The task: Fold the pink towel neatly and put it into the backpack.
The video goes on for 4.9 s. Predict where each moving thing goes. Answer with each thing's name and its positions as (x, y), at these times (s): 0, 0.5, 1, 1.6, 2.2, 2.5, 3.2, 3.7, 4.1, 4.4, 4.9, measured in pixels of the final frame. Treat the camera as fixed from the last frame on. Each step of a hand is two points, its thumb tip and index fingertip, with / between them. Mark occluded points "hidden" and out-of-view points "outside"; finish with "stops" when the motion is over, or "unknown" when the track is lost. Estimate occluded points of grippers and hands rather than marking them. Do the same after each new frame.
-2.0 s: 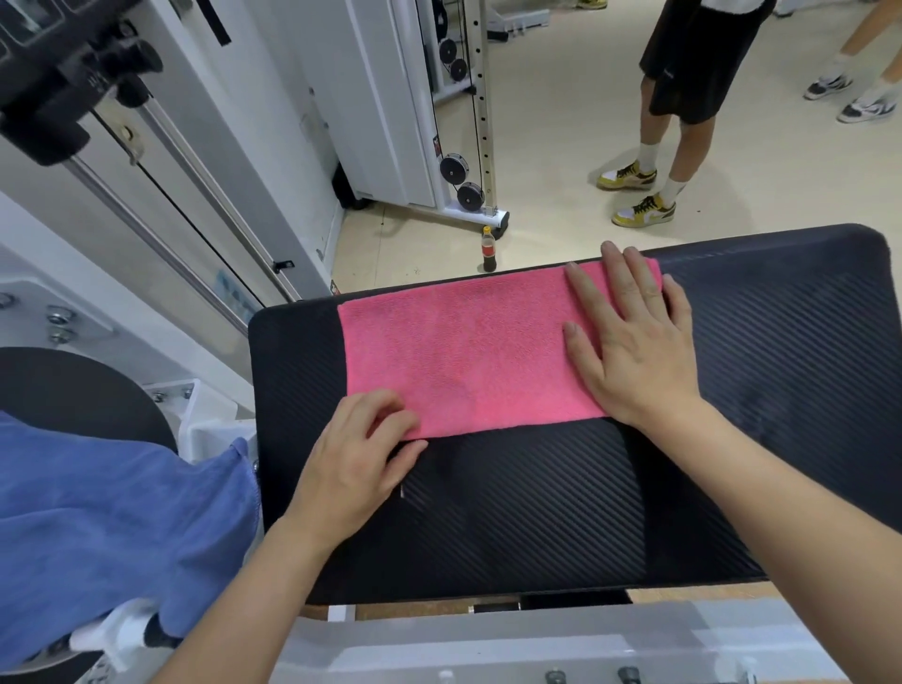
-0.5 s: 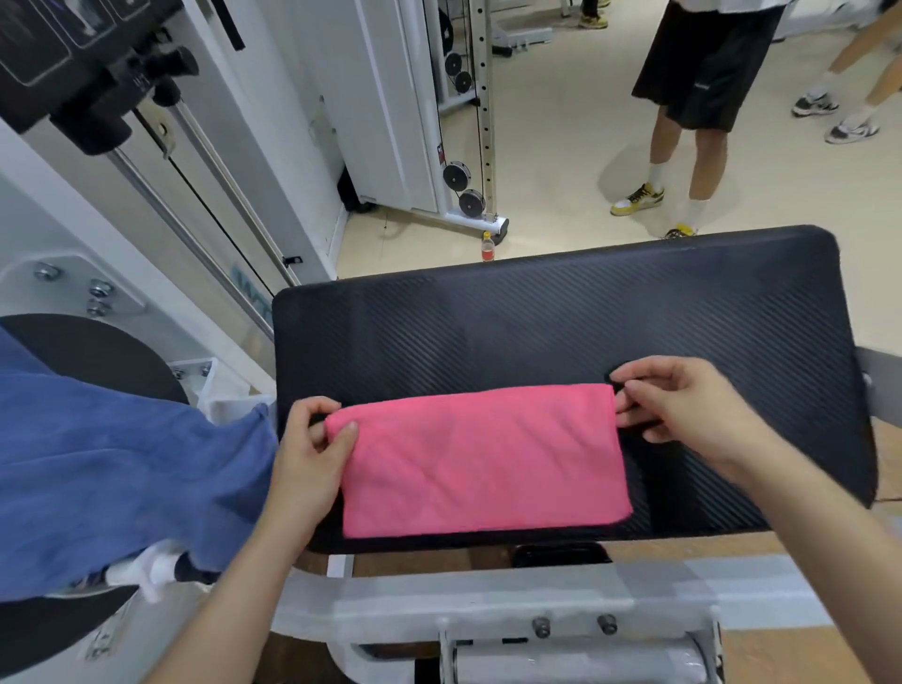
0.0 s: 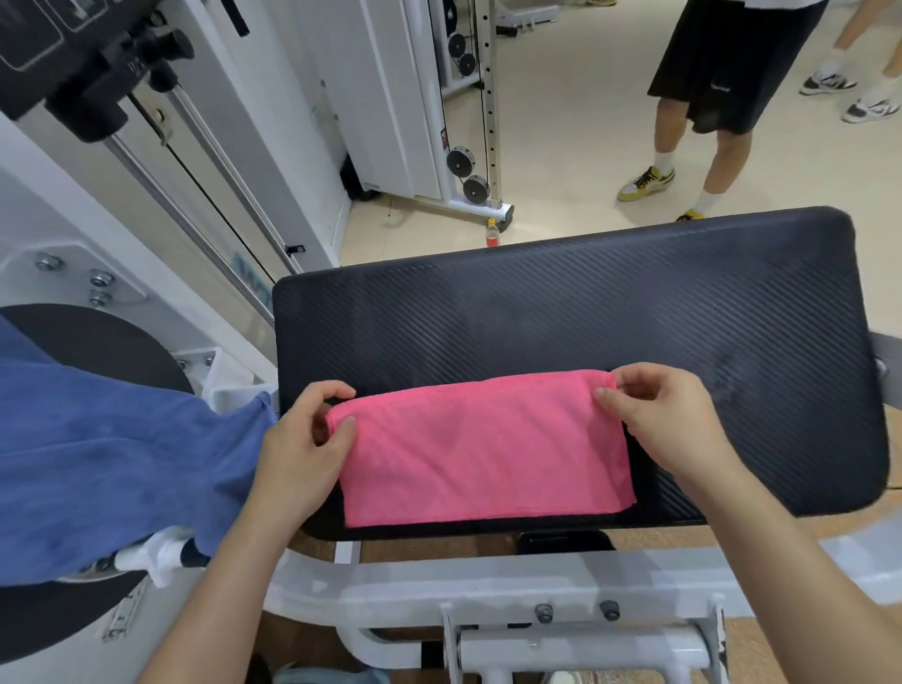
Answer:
pink towel: (482, 448) (542, 470) (554, 478) (556, 456) (540, 432) (531, 398) (522, 384) (524, 386) (525, 385) (523, 429) (524, 418)
left hand: (350, 423)/(358, 397) (542, 453)/(564, 429) (556, 432)/(567, 420) (507, 450)/(476, 454) (523, 373)/(517, 373) (483, 344)/(460, 327) (482, 364)/(469, 338) (476, 445)/(504, 419) (497, 442)/(498, 397) (499, 493)/(497, 457) (490, 441)/(500, 425)
right hand: (595, 392)/(597, 394) (551, 430)/(552, 421) (565, 432)/(559, 425) (584, 393)/(584, 391) (535, 403)/(530, 366) (549, 343)/(545, 335) (522, 409)/(517, 365) (564, 448)/(559, 406) (565, 444)/(553, 396) (574, 479)/(558, 448) (565, 415)/(565, 409)

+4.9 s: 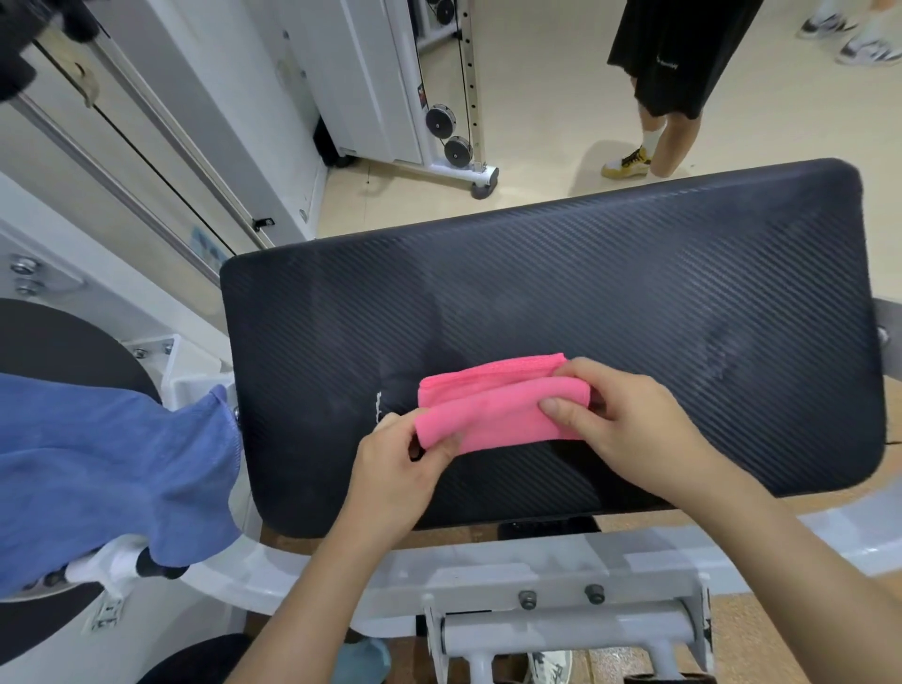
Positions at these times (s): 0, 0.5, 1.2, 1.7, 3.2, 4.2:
pink towel: (499, 406) (497, 394) (500, 380) (467, 375) outside outside
left hand: (463, 431)/(472, 416) (476, 402)/(474, 379) (446, 403)/(460, 364) (435, 426)/(432, 384) outside outside
right hand: (543, 401)/(544, 394) (529, 367)/(557, 351) (541, 405)/(519, 347) (513, 349)/(504, 331) outside outside

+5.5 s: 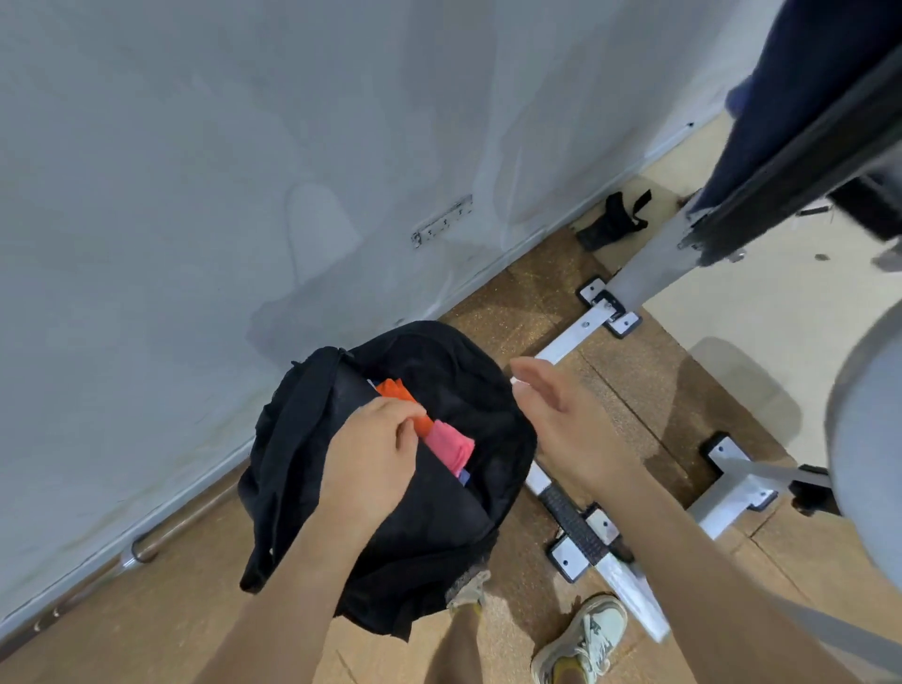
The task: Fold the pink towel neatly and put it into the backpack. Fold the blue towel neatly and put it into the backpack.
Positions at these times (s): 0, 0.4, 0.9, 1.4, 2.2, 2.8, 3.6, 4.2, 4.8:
blue towel: (803, 78) (803, 78) (803, 78) outside outside hidden hidden hidden outside
left hand: (406, 420)/(424, 406) (534, 489)/(637, 499) unknown
right hand: (517, 380)/(506, 353) outside unknown

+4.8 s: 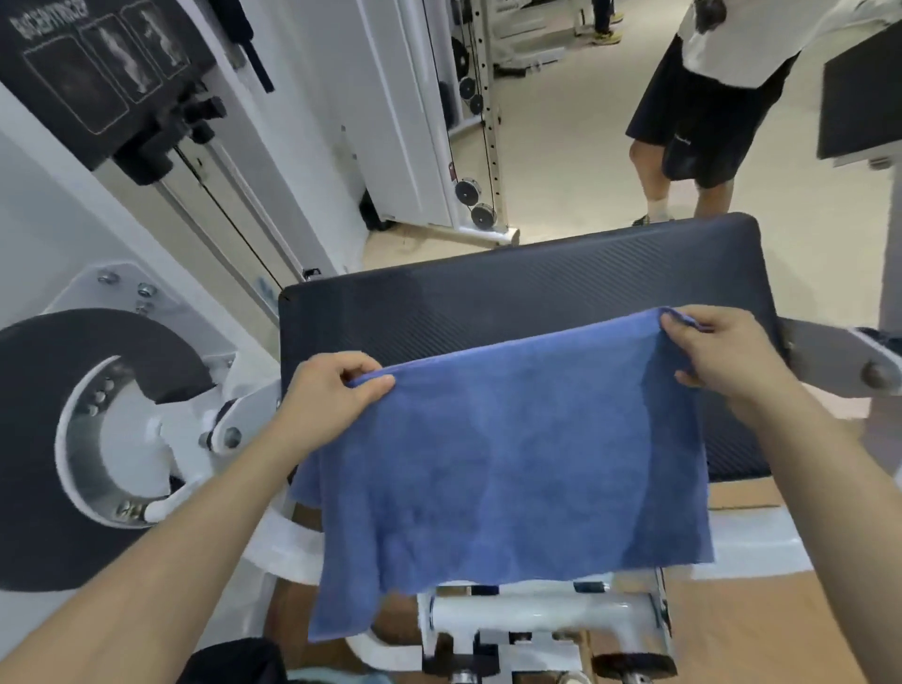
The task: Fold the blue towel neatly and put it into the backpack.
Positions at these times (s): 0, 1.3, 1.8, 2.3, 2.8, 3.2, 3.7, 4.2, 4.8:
blue towel: (514, 458) (552, 372) (580, 365) (586, 372) (573, 361) (572, 357) (572, 357) (517, 354) (450, 383)
left hand: (391, 381)/(385, 390) (688, 232)/(690, 226) (731, 207)/(725, 219) (727, 219)/(727, 218) (566, 408)/(578, 379) (524, 393)/(541, 386) (346, 436)/(335, 439) (335, 395)/(323, 379) (304, 461)/(313, 479)
right hand: (658, 314)/(653, 338) (702, 354)/(717, 361) (731, 356)/(739, 373) (763, 379)/(777, 343) (690, 380)/(709, 335) (584, 353)/(581, 322) (430, 359)/(427, 323) (338, 347)/(326, 351) (292, 287)/(303, 287)

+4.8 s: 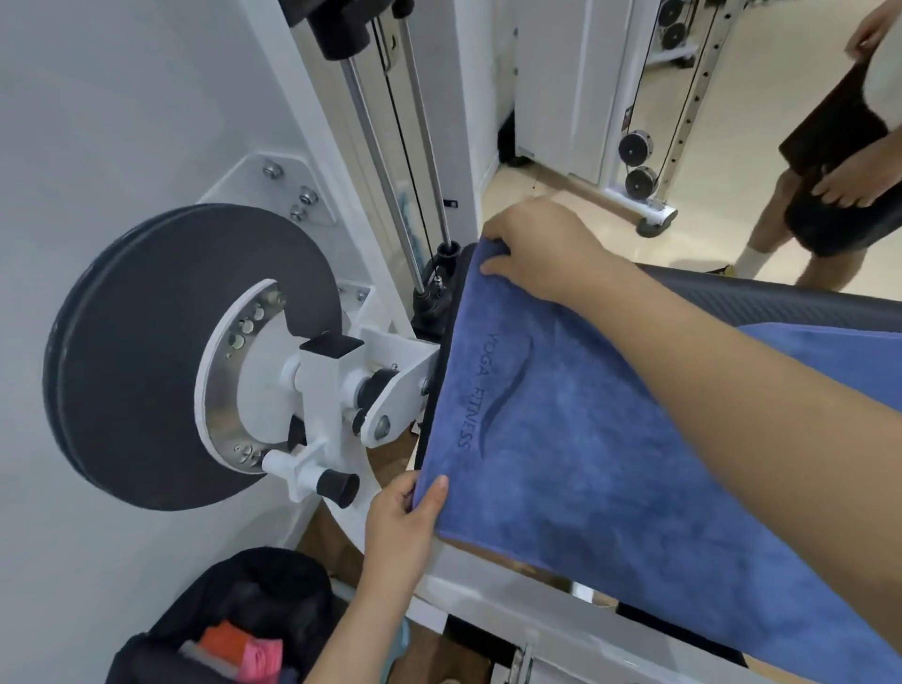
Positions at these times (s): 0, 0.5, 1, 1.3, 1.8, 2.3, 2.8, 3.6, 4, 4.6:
blue towel: (669, 458) (655, 451) (710, 471) (737, 472) (745, 471) (743, 466) (743, 472) (748, 471) (791, 489) outside
left hand: (442, 474)/(446, 497) (422, 485)/(428, 469) (513, 266)/(532, 231) (500, 252)/(504, 256) (480, 242)/(484, 241) (452, 410)/(466, 385) (443, 509)/(434, 483) (476, 305)/(470, 278) (476, 290)/(473, 277) outside
right hand: (490, 255)/(508, 262) (447, 249)/(498, 250) (664, 315)/(668, 299) (701, 317)/(734, 317) (733, 235)/(757, 277) (742, 253)/(736, 256) (488, 484)/(486, 464) (498, 495)/(493, 496) (558, 534)/(548, 543) outside

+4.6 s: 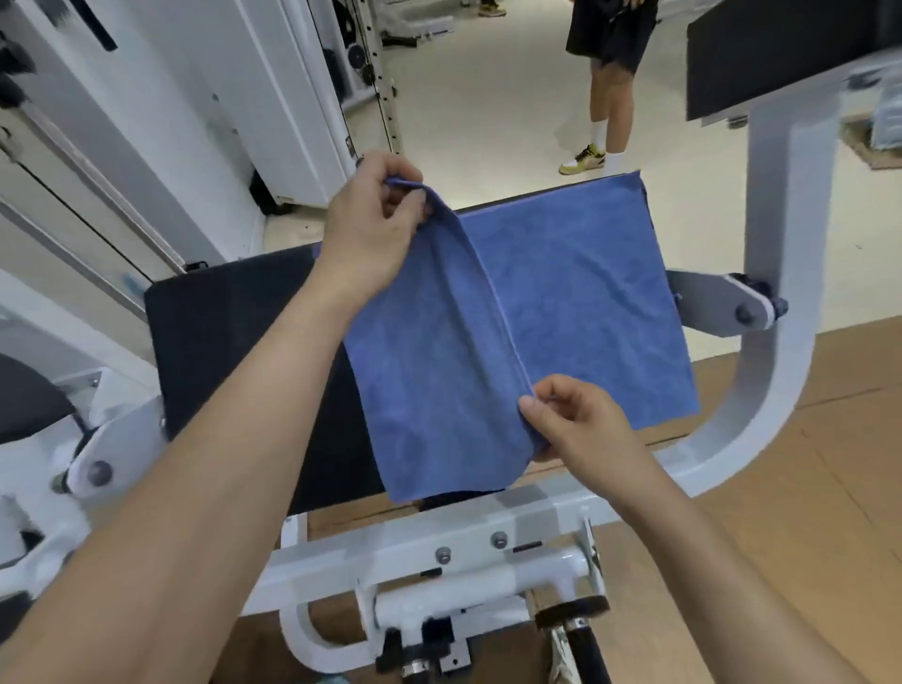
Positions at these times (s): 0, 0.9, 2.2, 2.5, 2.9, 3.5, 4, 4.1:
blue towel: (500, 331) (531, 328) (532, 332) (532, 334) (534, 335) (574, 312) (467, 339) (409, 393)
left hand: (412, 200)/(421, 182) (616, 163)/(610, 166) (653, 176)/(641, 171) (647, 171)/(639, 168) (636, 188)/(646, 173) (509, 154)/(529, 143) (108, 243)/(113, 235) (54, 268)/(55, 256)
right hand: (512, 393)/(525, 418) (643, 367)/(648, 385) (677, 382)/(688, 380) (673, 404)/(691, 386) (688, 396)/(702, 391) (726, 323)/(741, 318) (743, 220)/(692, 232) (690, 195)/(650, 216)

